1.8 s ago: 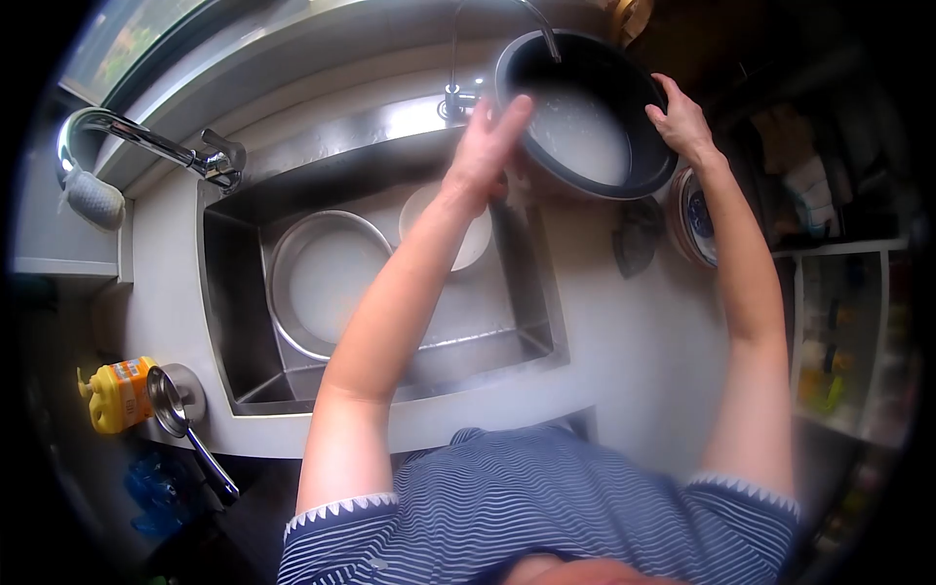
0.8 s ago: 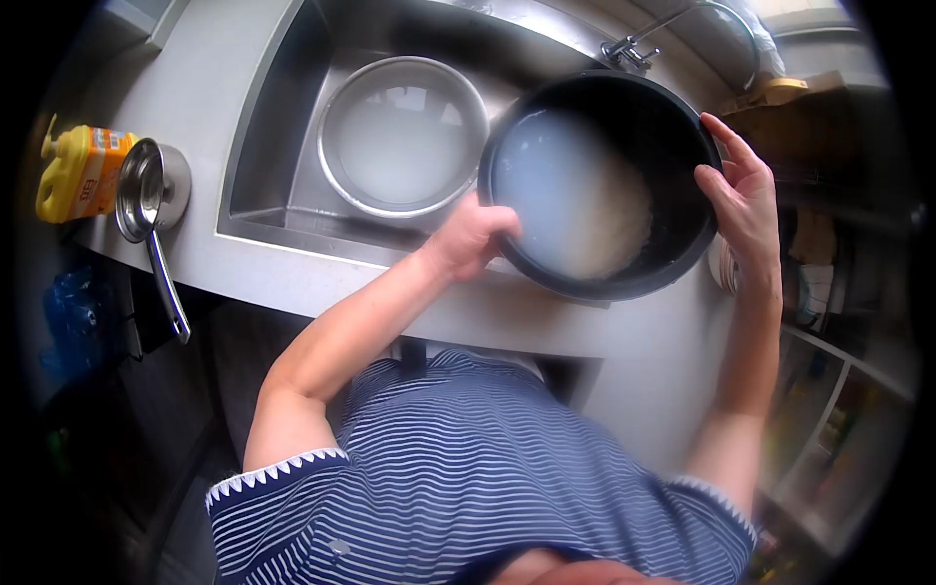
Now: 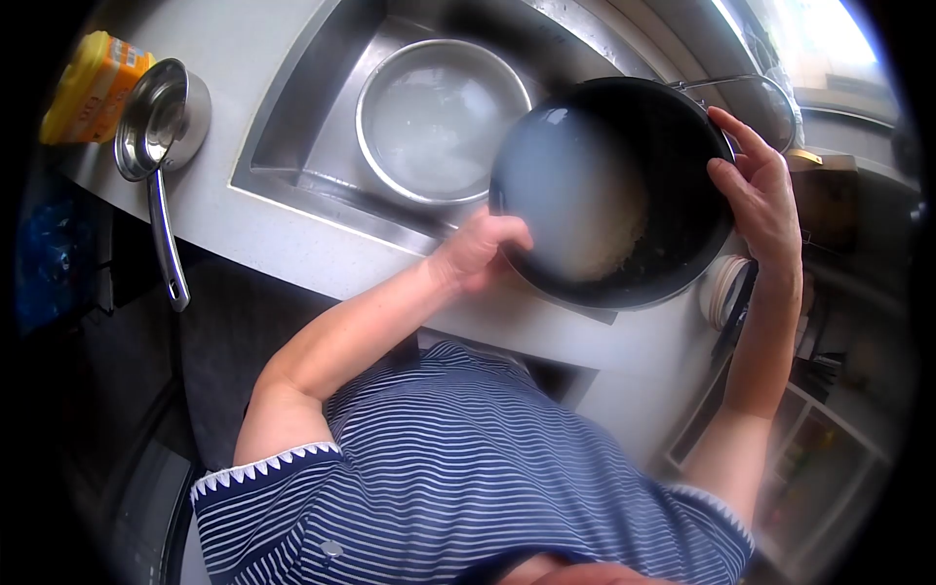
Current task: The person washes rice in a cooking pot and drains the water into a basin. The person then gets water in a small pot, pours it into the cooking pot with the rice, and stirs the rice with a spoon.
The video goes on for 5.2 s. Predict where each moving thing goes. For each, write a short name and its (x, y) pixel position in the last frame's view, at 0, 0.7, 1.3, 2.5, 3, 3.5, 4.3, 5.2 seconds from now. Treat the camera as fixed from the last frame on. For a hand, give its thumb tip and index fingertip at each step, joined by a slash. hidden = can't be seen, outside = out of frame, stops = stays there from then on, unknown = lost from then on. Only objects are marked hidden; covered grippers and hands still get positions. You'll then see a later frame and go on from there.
black inner cooking pot: (613, 193) (611, 188) (609, 186) (606, 183) (608, 180) (606, 177) (610, 172) (613, 167)
right hand: (714, 161)/(707, 116) (709, 148)/(699, 102) (703, 133)/(693, 92) (701, 124)/(688, 84) (701, 114)/(689, 74) (701, 106)/(686, 64) (703, 98)/(688, 56) (707, 81)/(691, 41)

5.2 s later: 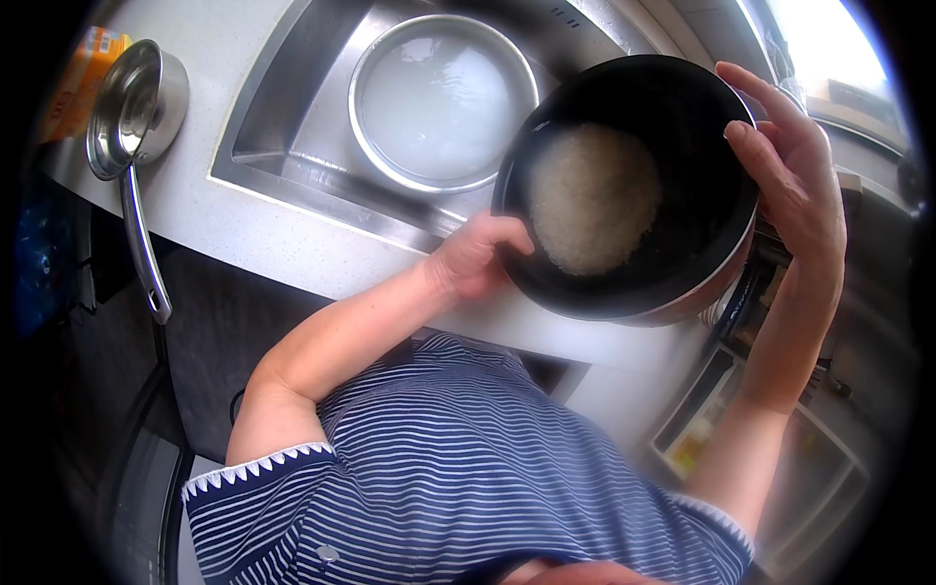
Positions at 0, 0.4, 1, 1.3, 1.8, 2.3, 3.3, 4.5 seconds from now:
black inner cooking pot: (624, 189) (626, 189) (631, 191) (633, 190) (635, 189) (611, 177) (728, 272) (741, 251)
left hand: (532, 241)/(560, 216) (533, 243)/(560, 220) (532, 247)/(564, 221) (532, 247)/(566, 218) (529, 249)/(562, 222) (541, 217)/(561, 177) (762, 269)/(770, 242) (123, 248)/(154, 229)
right hand: (730, 120)/(718, 73) (733, 120)/(721, 71) (742, 119)/(724, 72) (742, 118)/(724, 70) (747, 121)/(734, 64) (733, 189)/(733, 178) (749, 359)/(745, 337) (732, 322)/(725, 320)

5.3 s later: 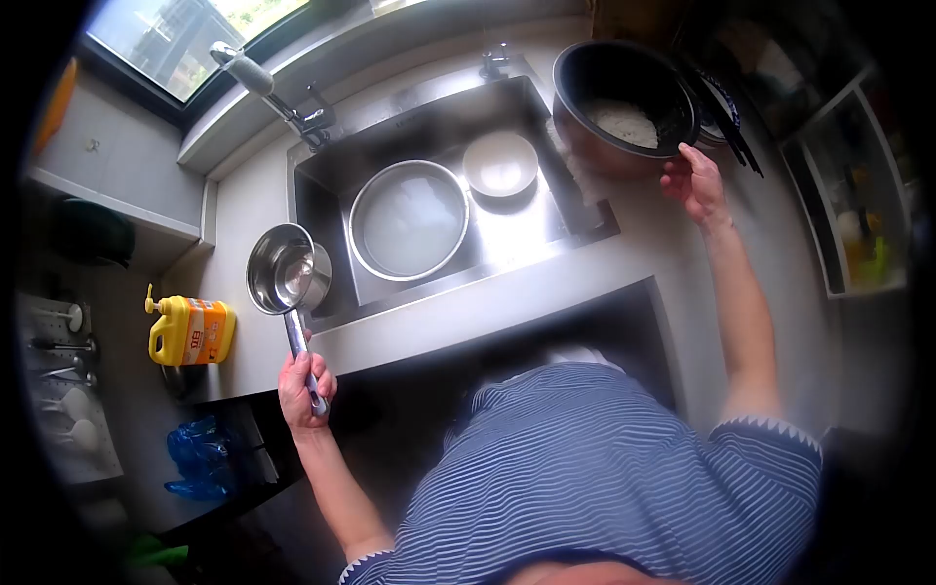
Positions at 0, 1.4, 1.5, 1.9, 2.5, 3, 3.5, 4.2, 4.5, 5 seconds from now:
small steel saucepan: (288, 269) (547, 11) (549, 10) (555, 9) (563, 12) (566, 12) (470, 77) (339, 517) (336, 565) outside
left hand: (300, 352)/(308, 334) (561, 86)/(553, 89) (567, 84)/(558, 86) (571, 83)/(561, 70) (570, 88)/(563, 69) (547, 99)/(556, 53) (488, 189)/(494, 182) (389, 561)/(383, 548) (375, 581)/(368, 572) outside

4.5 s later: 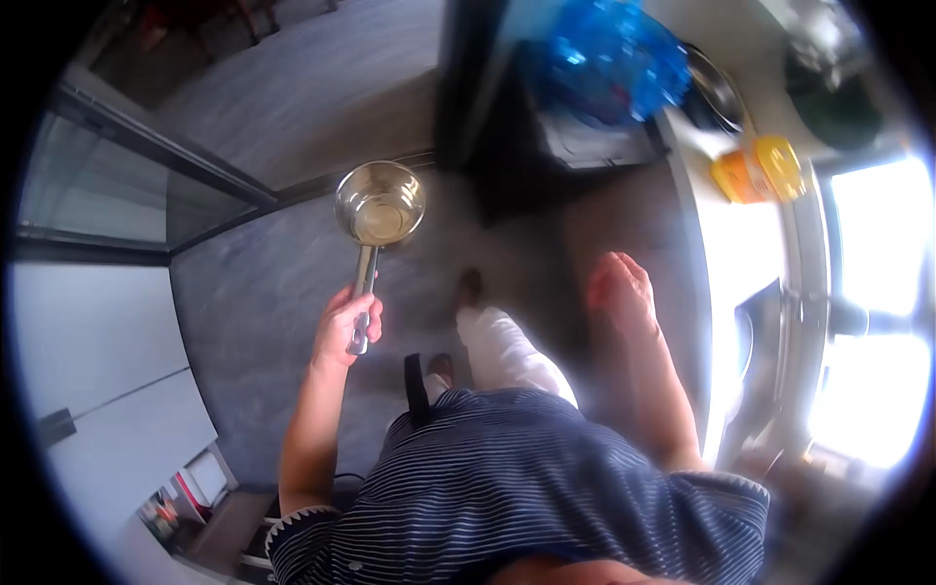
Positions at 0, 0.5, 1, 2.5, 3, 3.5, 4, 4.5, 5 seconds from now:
small steel saucepan: (380, 203) (231, 130) outside outside outside outside outside stops
left hand: (366, 296)/(377, 277) (235, 164)/(239, 163) outside outside outside outside outside outside outside
right hand: (611, 254)/(602, 263) (342, 23)/(340, 34) outside outside outside outside outside outside outside

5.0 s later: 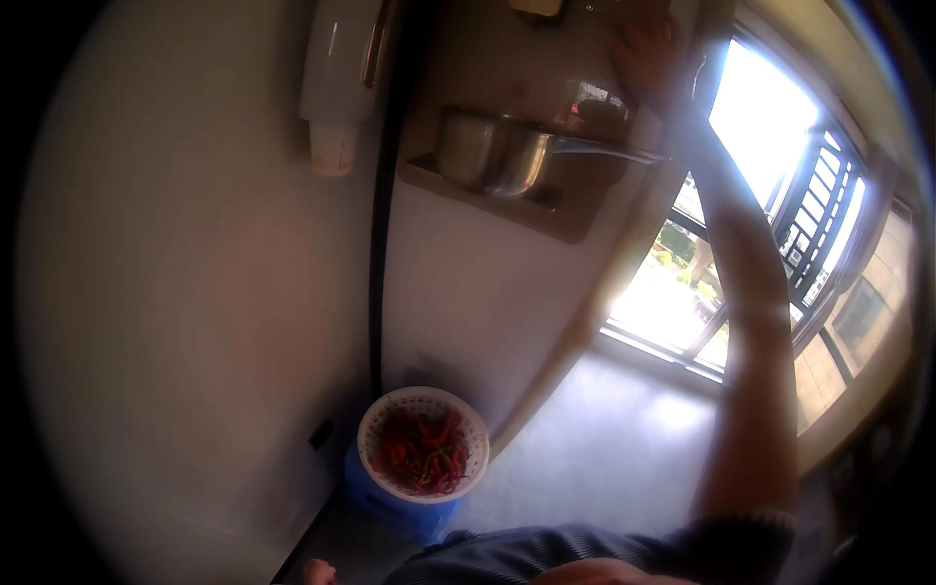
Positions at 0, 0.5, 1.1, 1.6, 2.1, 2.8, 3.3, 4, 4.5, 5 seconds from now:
left hand: (330, 570)/(332, 572) (346, 572)/(347, 570) (390, 573)/(385, 565) (610, 540)/(606, 536) (718, 518)/(714, 519) (776, 578)/(772, 578) unknown
right hand: (618, 44)/(624, 10) (651, 84)/(652, 55) (643, 572)/(644, 565) outside outside unknown

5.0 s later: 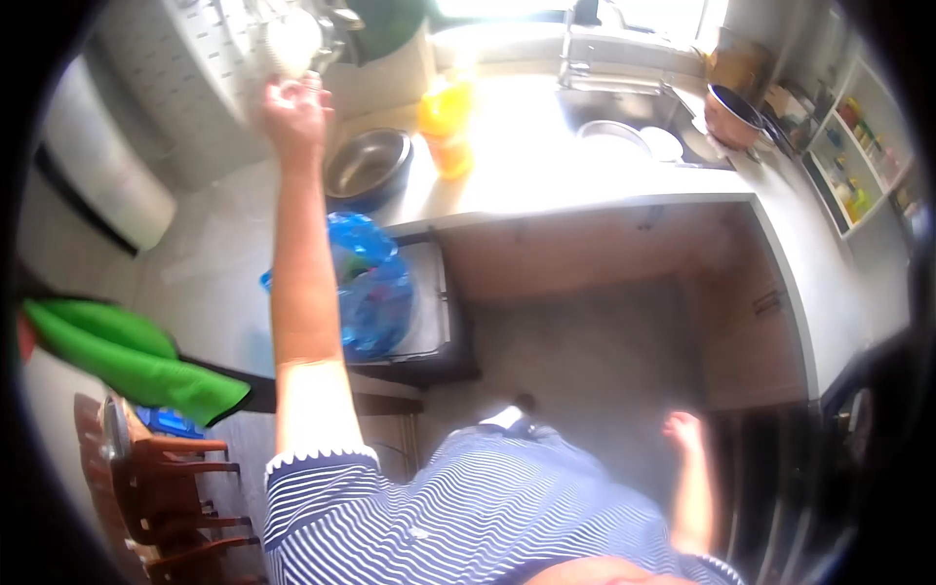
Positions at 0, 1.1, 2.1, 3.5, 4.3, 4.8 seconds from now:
white plastic rice spoon: (294, 44) (716, 159) (744, 110) (745, 107) (730, 100) (730, 111)
left hand: (315, 76)/(300, 73) (696, 148)/(703, 146) (710, 91)/(704, 90) stops
right hand: (672, 418)/(670, 414) (742, 169)/(729, 178) (757, 112)/(756, 116) (757, 113)/(756, 114) (745, 109)/(741, 108) (746, 119)/(740, 117)

